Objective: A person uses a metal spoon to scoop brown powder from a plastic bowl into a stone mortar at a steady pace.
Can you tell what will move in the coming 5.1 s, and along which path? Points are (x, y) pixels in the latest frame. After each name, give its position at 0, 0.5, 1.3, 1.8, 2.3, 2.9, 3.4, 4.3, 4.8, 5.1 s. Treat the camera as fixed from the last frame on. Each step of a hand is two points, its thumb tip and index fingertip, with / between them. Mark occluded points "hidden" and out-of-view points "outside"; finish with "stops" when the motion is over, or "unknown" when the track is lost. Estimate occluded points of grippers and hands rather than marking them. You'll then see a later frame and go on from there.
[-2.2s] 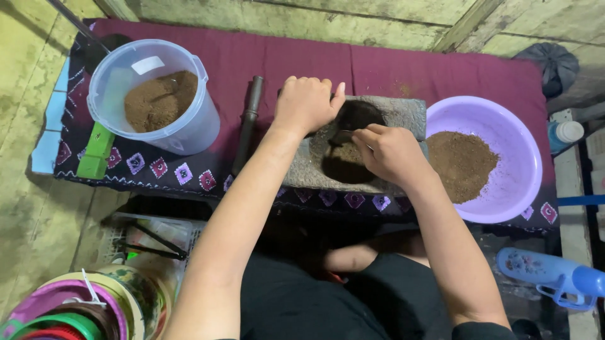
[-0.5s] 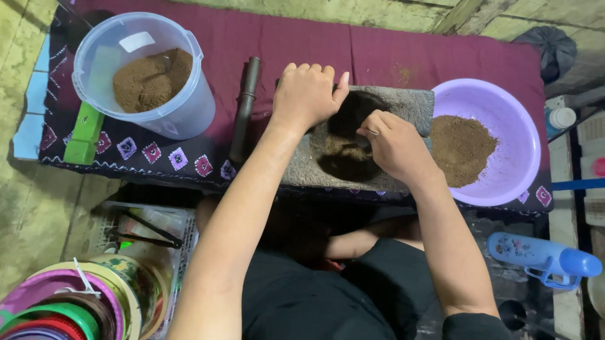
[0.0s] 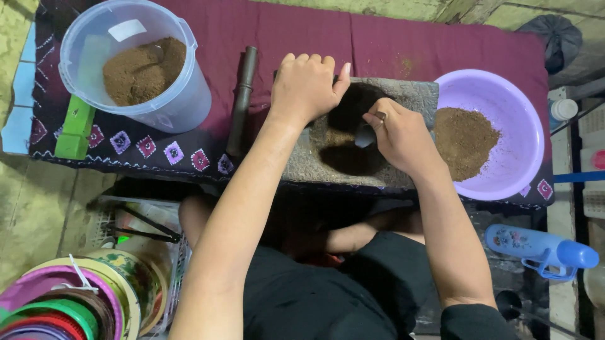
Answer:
metal spoon: (370, 128) (368, 128) (364, 131) (370, 136) (355, 135) (349, 126) (356, 120) (369, 127) (377, 143) (373, 154)
left hand: (346, 67)/(323, 79) (346, 67)/(323, 77) (347, 69)/(323, 80) (347, 73)/(324, 75) (347, 73)/(324, 75) (346, 73)/(324, 77) (347, 73)/(324, 76) (348, 77)/(325, 79) stops
right hand: (371, 115)/(379, 123) (370, 112)/(373, 116) (370, 119)/(364, 119) (366, 122)/(361, 125) (352, 138)/(341, 124) (357, 129)/(352, 127) (364, 121)/(362, 119) (382, 137)/(377, 135) (384, 154)/(384, 151) (380, 169)/(380, 167)

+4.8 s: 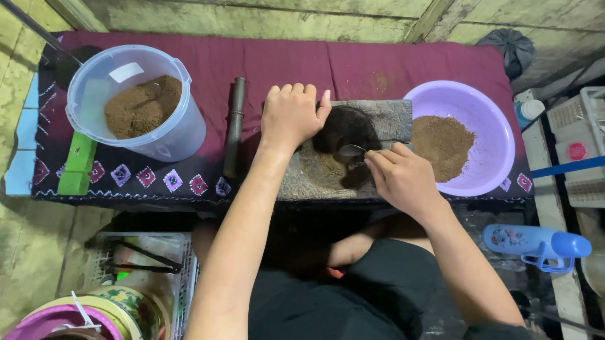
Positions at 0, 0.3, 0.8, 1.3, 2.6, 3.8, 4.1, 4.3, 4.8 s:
metal spoon: (361, 151) (358, 161) (345, 174) (323, 169) (492, 154) (334, 135) (339, 130) (342, 128) (344, 122)
rectangular stone mortar: (344, 149) (343, 151) (344, 151) (343, 149) (342, 148) (339, 141) (338, 140) (338, 137) (339, 132)
left hand: (328, 97)/(308, 101) (328, 99)/(308, 103) (330, 99)/(309, 103) (328, 97)/(308, 102) (326, 96)/(306, 103) (327, 91)/(307, 94) (328, 89)/(308, 94) (330, 87)/(308, 94) (332, 71)/(307, 84)
right hand: (368, 161)/(368, 158) (367, 174)/(366, 172) (350, 177)/(356, 184) (324, 177)/(333, 182) (504, 156)/(497, 161) (333, 138)/(330, 133) (338, 126)/(337, 122) (341, 118)/(338, 116) (342, 112)/(342, 109)

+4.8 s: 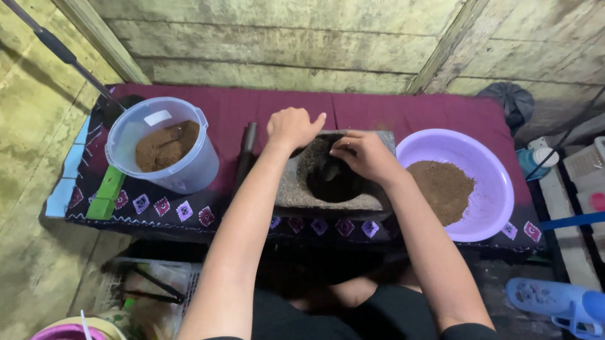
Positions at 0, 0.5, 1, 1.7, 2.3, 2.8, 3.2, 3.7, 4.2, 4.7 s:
metal spoon: (336, 161) (325, 171) (327, 163) (330, 169) (334, 170) (333, 172) (331, 164) (339, 175) stops
left hand: (326, 117)/(307, 128) (319, 118)/(309, 127) (318, 121)/(309, 131) (315, 121)/(305, 137) stops
right hand: (334, 152)/(334, 150) (330, 158)/(327, 153) (331, 158)/(327, 160) (342, 169)/(324, 166) (348, 164)/(331, 165) (337, 160)/(331, 165) (333, 158)/(329, 162) (345, 174)/(328, 168) (323, 178)/(323, 175) (324, 178)/(322, 175)

